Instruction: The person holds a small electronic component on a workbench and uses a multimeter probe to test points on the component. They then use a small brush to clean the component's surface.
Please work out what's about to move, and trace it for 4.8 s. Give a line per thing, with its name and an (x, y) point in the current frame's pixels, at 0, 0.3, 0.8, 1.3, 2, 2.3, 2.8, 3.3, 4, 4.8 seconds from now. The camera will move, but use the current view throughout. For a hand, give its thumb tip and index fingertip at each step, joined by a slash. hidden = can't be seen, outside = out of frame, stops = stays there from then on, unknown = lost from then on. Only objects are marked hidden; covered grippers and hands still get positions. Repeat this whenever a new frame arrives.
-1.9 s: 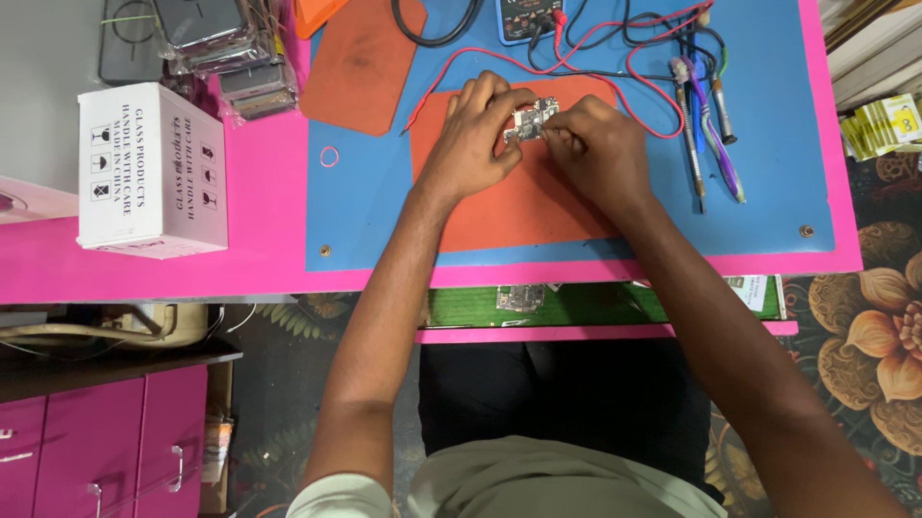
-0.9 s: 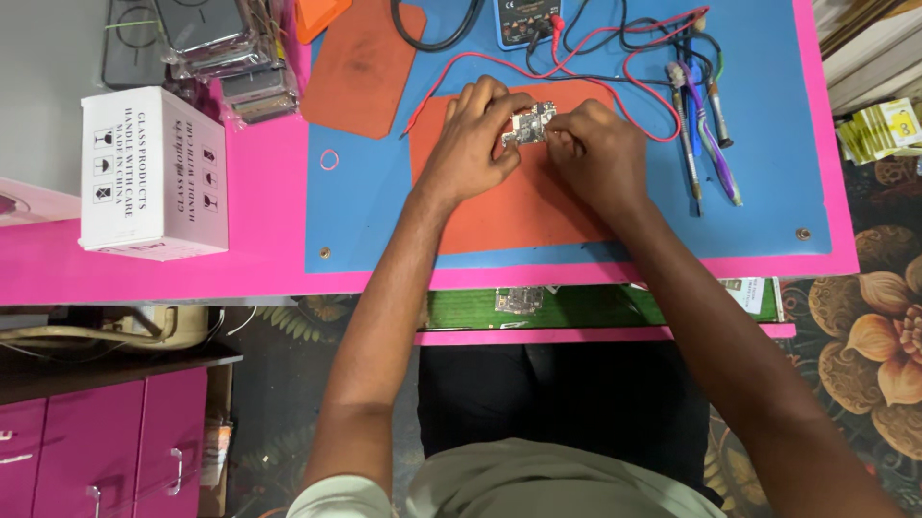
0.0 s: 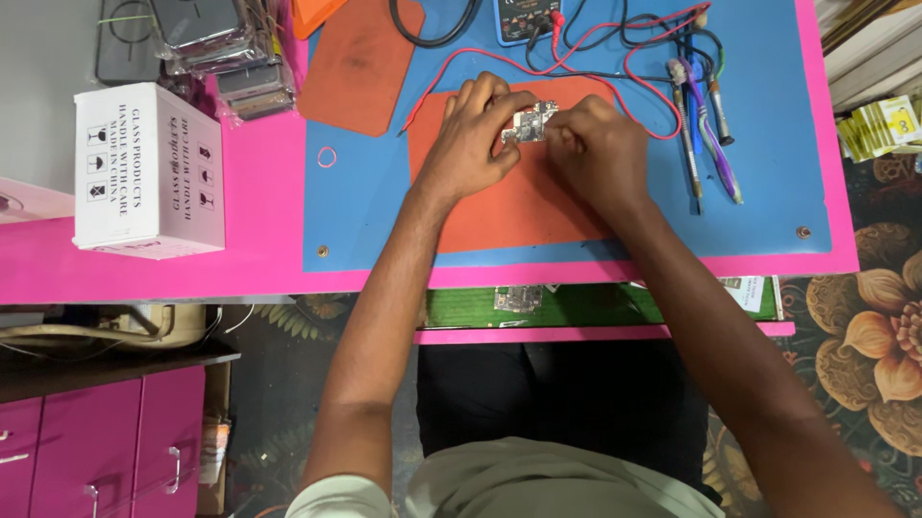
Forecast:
small phone circuit board: (530, 124) (533, 128) (520, 147) (522, 123) (531, 123) stops
thin metal hand tool: (575, 125) (580, 124) (581, 129) (560, 131) stops
left hand: (506, 149)/(531, 104) (504, 144)/(533, 101) (533, 189)/(530, 122) (513, 156)/(516, 110) (507, 155)/(531, 106) (508, 154)/(531, 106) (521, 156)/(531, 102) stops
right hand: (550, 132)/(554, 128) (557, 131)/(565, 126) (565, 130)/(575, 126) (549, 130)/(552, 129) stops

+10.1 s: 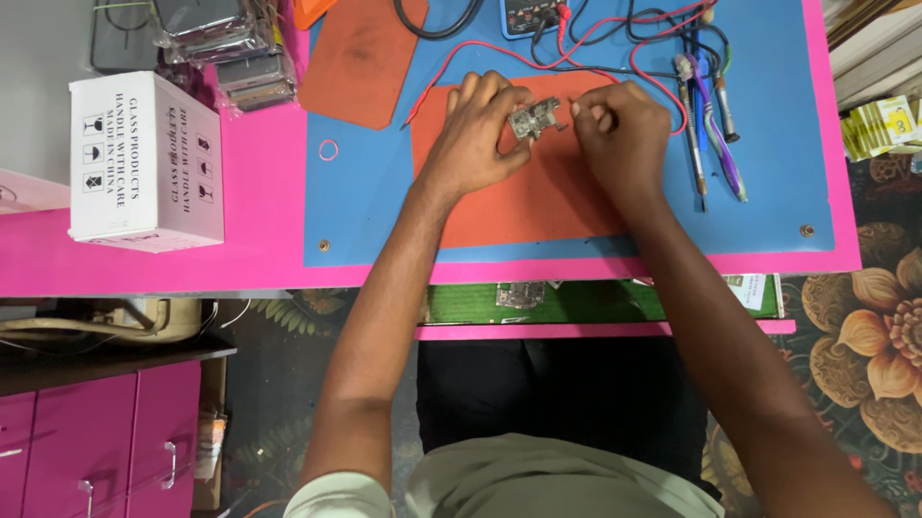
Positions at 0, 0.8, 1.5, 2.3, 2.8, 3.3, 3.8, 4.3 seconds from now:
small phone circuit board: (534, 118) (519, 140) (528, 110) stops
thin metal hand tool: (588, 107) (561, 127) (558, 126) stops
left hand: (521, 147)/(528, 104) (506, 162)/(529, 102) (506, 136)/(526, 79) (512, 134)/(530, 72) stops
right hand: (578, 109)/(584, 108) (555, 128)/(558, 120) (550, 128)/(554, 120) stops

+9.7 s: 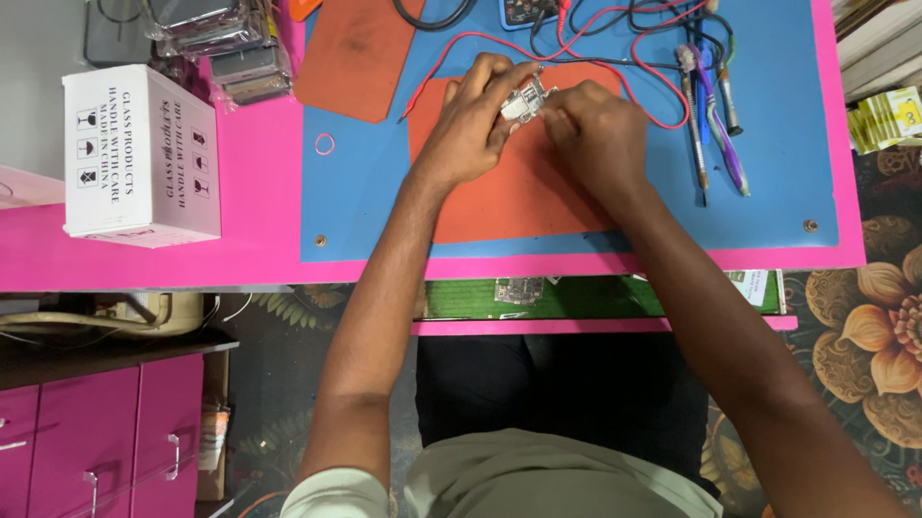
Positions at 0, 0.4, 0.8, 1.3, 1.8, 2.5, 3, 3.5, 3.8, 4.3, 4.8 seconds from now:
small phone circuit board: (526, 102) (526, 101) (528, 100) (529, 98) (527, 100) (539, 96) (543, 105) (547, 114) (545, 108) (538, 107) (537, 106)
left hand: (510, 130)/(533, 66) (503, 125)/(533, 65) (506, 123)/(537, 63) (508, 115)/(537, 74) (498, 117)/(537, 80) (515, 111)/(532, 68) (518, 120)/(543, 64) (524, 134)/(549, 75) (526, 130)/(550, 77) (526, 126)/(546, 93) (530, 129)/(549, 92)
right hand: (544, 112)/(552, 108) (550, 107)/(554, 102) (557, 108)/(559, 100) (559, 112)/(565, 105) (555, 112)/(561, 104) (563, 101)/(561, 87) (567, 96)/(563, 88) (569, 113)/(568, 105) (574, 109)/(570, 99) (565, 122)/(565, 111) (561, 131)/(563, 119)

